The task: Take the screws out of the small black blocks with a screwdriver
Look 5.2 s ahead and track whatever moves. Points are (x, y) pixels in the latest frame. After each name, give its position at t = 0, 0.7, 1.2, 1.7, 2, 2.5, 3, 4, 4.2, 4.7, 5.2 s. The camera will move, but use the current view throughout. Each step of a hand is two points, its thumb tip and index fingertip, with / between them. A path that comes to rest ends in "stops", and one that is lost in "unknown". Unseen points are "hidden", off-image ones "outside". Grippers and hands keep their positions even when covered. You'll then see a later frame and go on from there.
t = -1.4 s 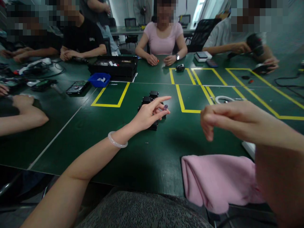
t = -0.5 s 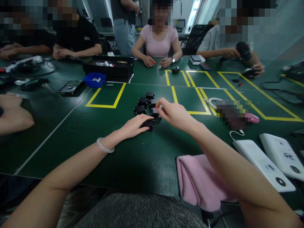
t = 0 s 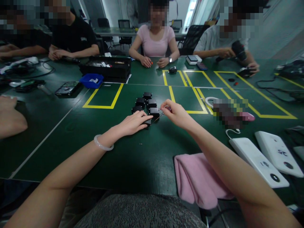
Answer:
right hand: (161, 108)/(161, 110) (162, 106)/(164, 111) (163, 108)/(164, 112) (164, 108)/(164, 112) (163, 109)/(166, 114) (164, 108)/(167, 115) (164, 109)/(166, 114) (163, 109)/(163, 110) (163, 109)/(165, 113) (163, 109)/(166, 114) (164, 107)/(164, 110)

